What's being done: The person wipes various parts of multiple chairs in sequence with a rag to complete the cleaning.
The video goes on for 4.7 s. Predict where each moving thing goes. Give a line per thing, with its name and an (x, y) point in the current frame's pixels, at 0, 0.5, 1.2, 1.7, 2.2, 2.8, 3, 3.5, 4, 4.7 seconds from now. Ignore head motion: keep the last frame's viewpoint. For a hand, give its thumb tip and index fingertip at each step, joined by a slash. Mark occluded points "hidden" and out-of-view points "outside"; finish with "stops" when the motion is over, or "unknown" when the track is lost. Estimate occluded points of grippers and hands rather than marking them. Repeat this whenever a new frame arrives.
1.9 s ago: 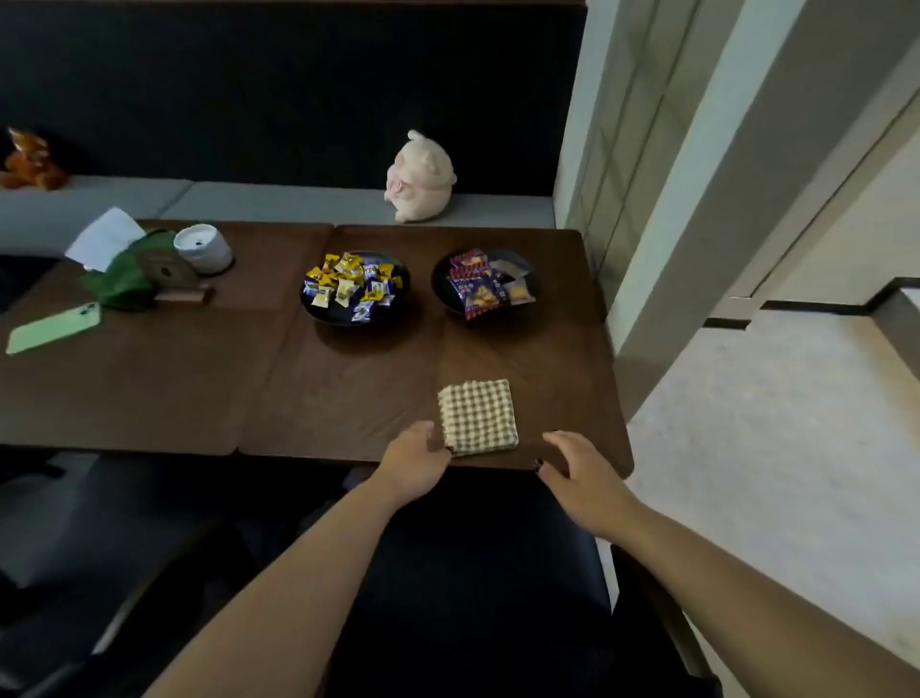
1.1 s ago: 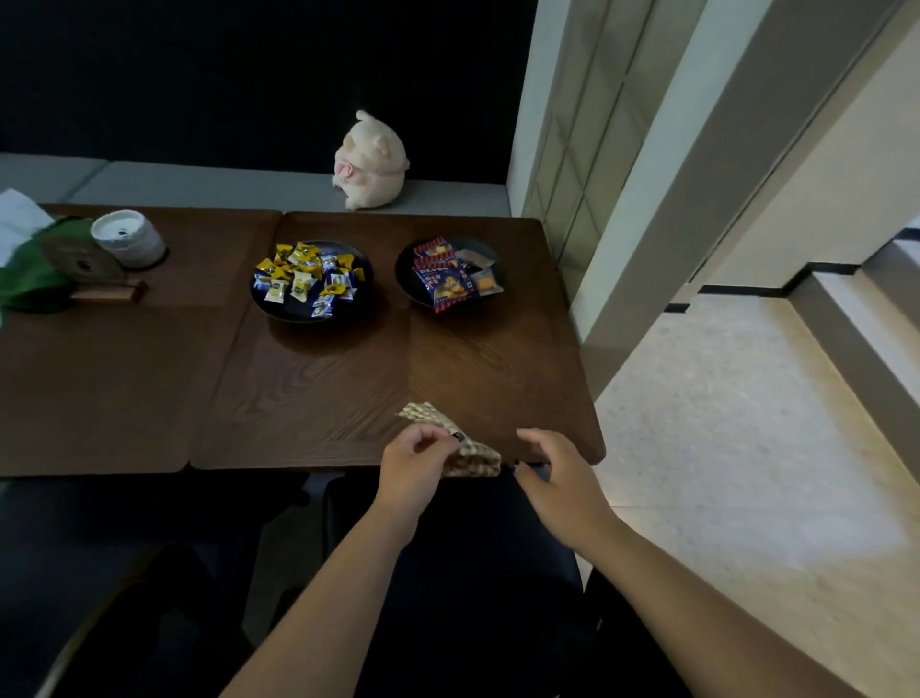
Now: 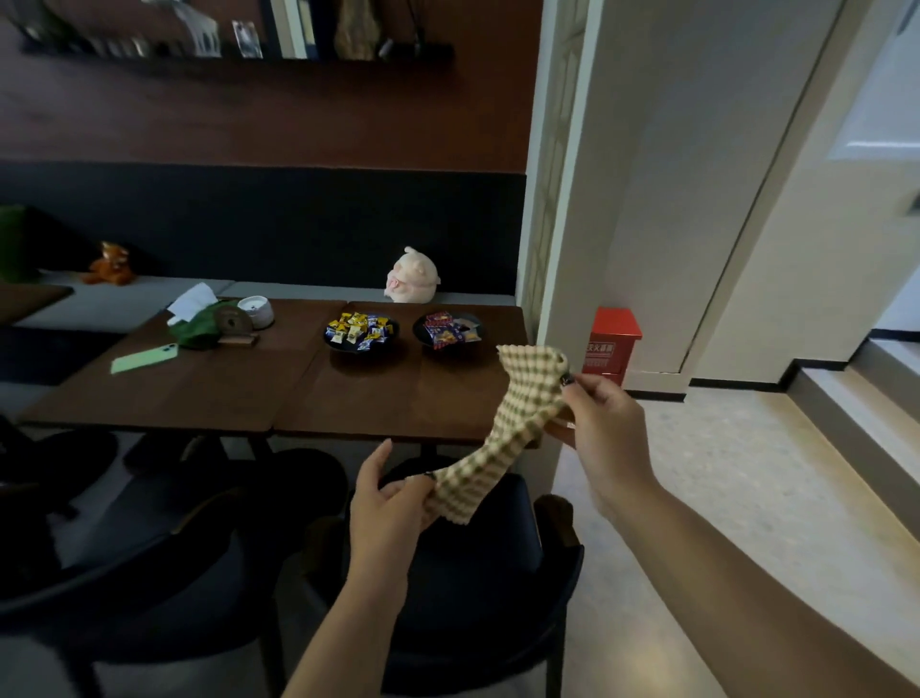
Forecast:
checkered rag: (510, 429) (560, 504) (545, 531) (555, 517) (533, 486) (539, 470) (545, 483) (550, 473) (563, 416) (596, 414)
left hand: (421, 475)/(403, 447) (481, 498)/(490, 511) (469, 567)/(428, 549) (467, 567)/(470, 557) (444, 524)/(451, 514) (446, 497)/(413, 473) (467, 518)/(466, 519) (480, 529)/(472, 516) (430, 401)/(429, 372) (448, 485)/(454, 466)
right hand: (564, 382)/(552, 378) (657, 421)/(665, 457) (601, 474)/(634, 421) (578, 465)/(596, 406) (545, 432)/(549, 377) (611, 393)/(649, 394) (604, 402)/(645, 411) (608, 401)/(643, 411) (667, 377)/(676, 348) (700, 319)/(726, 298)

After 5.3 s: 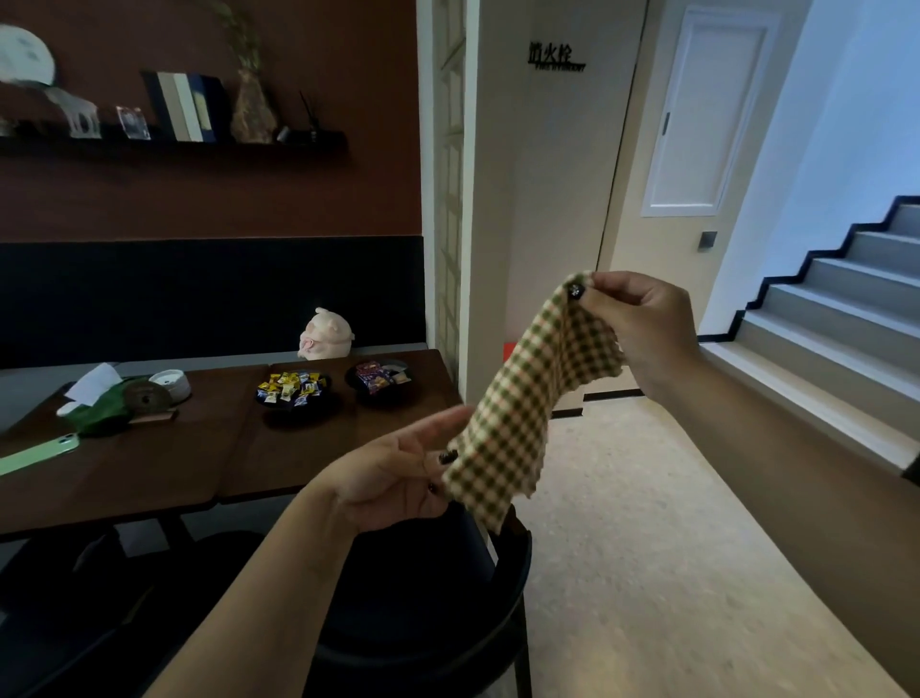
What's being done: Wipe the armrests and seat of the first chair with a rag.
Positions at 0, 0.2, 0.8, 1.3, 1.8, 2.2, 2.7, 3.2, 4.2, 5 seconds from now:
checkered rag: (526, 391) (512, 358) (442, 341) (445, 446) (501, 439) (554, 468) (501, 520) (501, 499) (520, 502) (533, 521)
left hand: (453, 476)/(483, 423) (413, 415)/(430, 388) (337, 319)/(329, 321) (412, 400)/(425, 409) (483, 420)/(493, 414) (486, 471)/(492, 466) (485, 540)/(487, 539) (479, 550)/(484, 549) (496, 506)/(486, 517) (500, 507)/(509, 513)
right hand: (575, 290)/(584, 276) (570, 272)/(573, 277) (539, 280)/(537, 280) (453, 379)/(464, 369) (511, 419)/(524, 405) (554, 453)/(552, 451) (498, 526)/(496, 510) (478, 519)/(478, 524) (522, 506)/(513, 508) (535, 512)/(526, 506)

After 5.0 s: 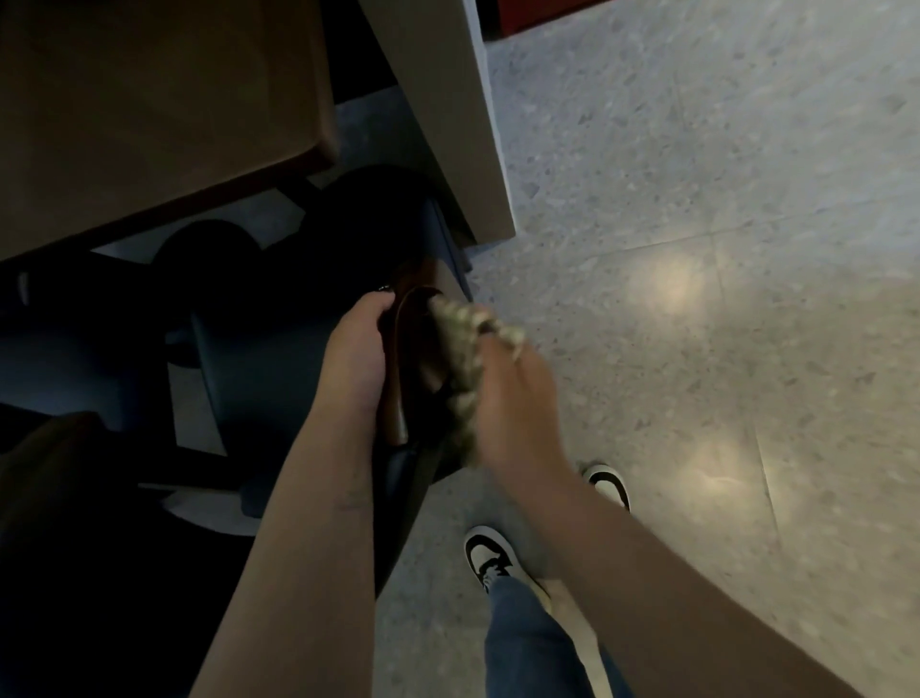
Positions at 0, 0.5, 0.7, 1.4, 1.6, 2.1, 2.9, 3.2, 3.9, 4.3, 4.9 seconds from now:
checkered rag: (463, 363) (487, 373) (498, 410) (451, 265) (413, 266) (381, 335) (364, 478) (351, 528) (289, 673) outside (15, 679)
left hand: (397, 297)/(424, 308) (426, 243)/(403, 262) (428, 245)/(402, 256) (365, 257)/(391, 270) (373, 297)/(408, 301) (375, 428)/(393, 401) (223, 648)/(260, 625) (193, 649)/(202, 669) (190, 635)/(195, 669) outside/(27, 625) outside
right hand: (479, 327)/(443, 322) (501, 330)/(475, 324) (505, 351)/(485, 369) (457, 273)/(441, 260) (405, 278)/(375, 262) (354, 371)/(345, 341) (325, 519)/(338, 469) (314, 572)/(322, 521) outside/(250, 633) outside outside

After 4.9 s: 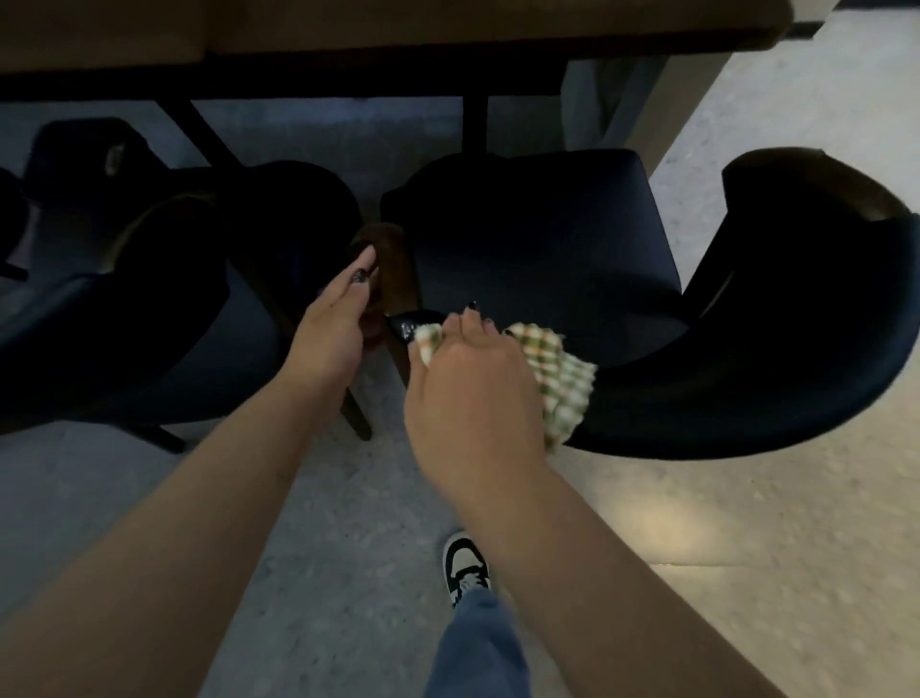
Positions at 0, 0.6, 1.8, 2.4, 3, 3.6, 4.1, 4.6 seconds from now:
checkered rag: (535, 374) (416, 265) (369, 228) (373, 246) (417, 302) (512, 297) (455, 313) (455, 310)
left hand: (357, 277)/(371, 244) (338, 279)/(345, 278) (329, 305)/(359, 296) (285, 357)/(333, 338) (314, 322)/(349, 315) (397, 245)/(389, 258) (394, 246)/(384, 269) (395, 242)/(384, 267)
right hand: (415, 339)/(453, 299) (379, 218)/(388, 251) (327, 256)/(307, 211) (371, 319)/(381, 321) (425, 333)/(403, 296) (524, 270)/(507, 285) (443, 317)/(442, 339) (446, 312)/(430, 319)

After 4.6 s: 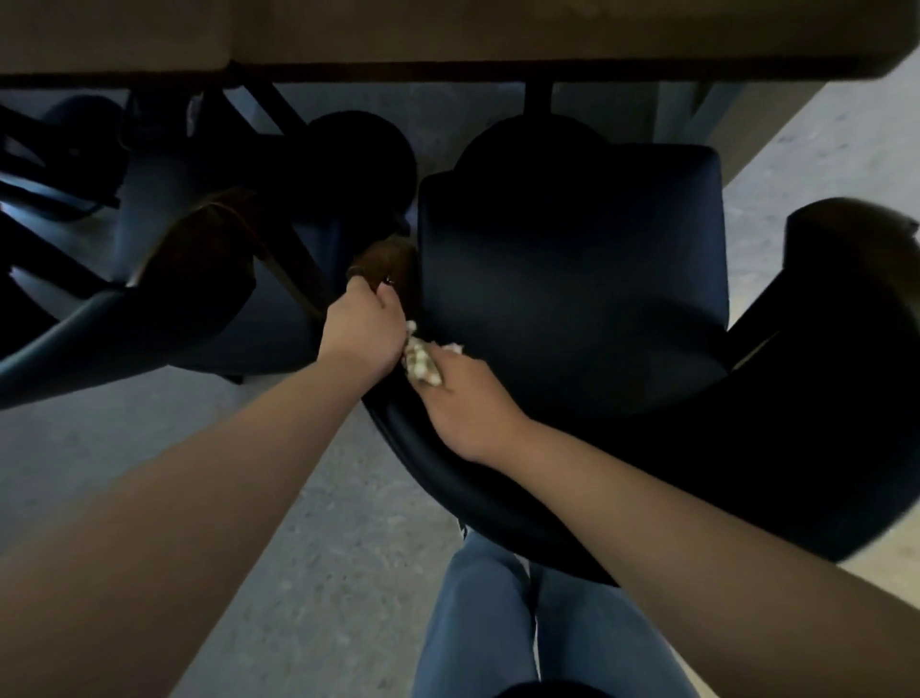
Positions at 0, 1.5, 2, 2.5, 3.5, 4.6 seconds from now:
checkered rag: (424, 360) (867, 291) (732, 426) (481, 343) (763, 308) (448, 348)
left hand: (382, 278)/(375, 295) (368, 344)/(356, 343) (365, 346)/(359, 341) stops
right hand: (411, 364)/(401, 362) (891, 344)/(789, 325) (672, 458)/(660, 450) (478, 353)/(472, 367) (754, 326)/(769, 328) (458, 359)/(444, 384)

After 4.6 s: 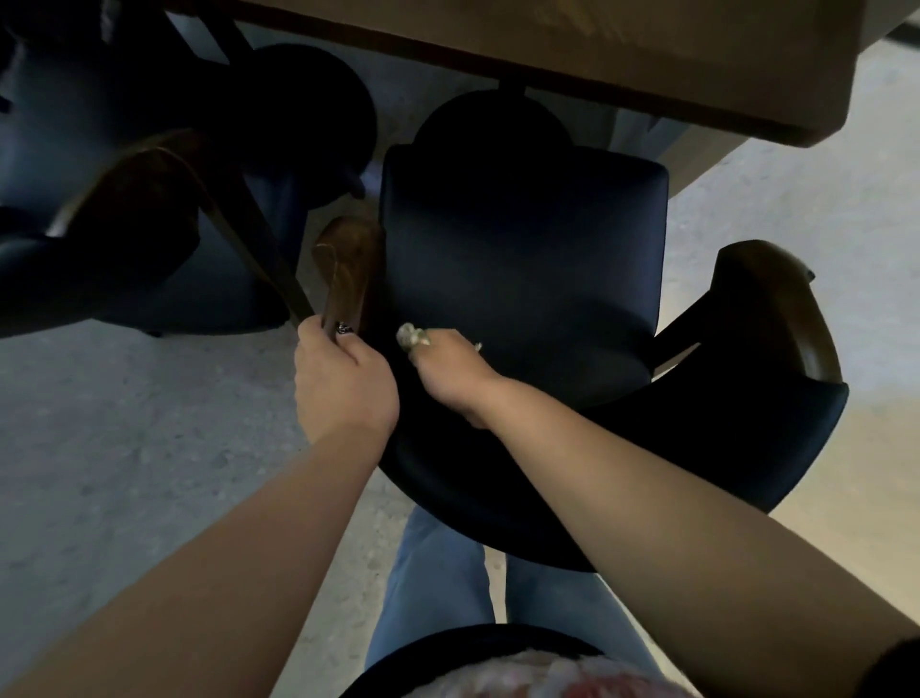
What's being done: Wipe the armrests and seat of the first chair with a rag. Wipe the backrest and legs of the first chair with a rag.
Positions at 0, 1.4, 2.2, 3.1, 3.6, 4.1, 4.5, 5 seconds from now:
checkered rag: (414, 338) (755, 325) (552, 445) (519, 450) (509, 478) (427, 483) (363, 483) (361, 415)
left hand: (338, 333)/(331, 321) (334, 329)/(328, 324) (335, 329)/(327, 320) (343, 335)/(340, 284) (348, 336)/(364, 292) (344, 361)/(383, 362) (333, 298)/(355, 322) (335, 280)/(344, 347)
right hand: (423, 350)/(408, 373) (701, 371)/(712, 374) (518, 476)/(479, 425) (446, 452)/(442, 398) (438, 466)/(421, 433) (423, 485)/(429, 482) (350, 491)/(333, 465) (327, 434)/(336, 381)

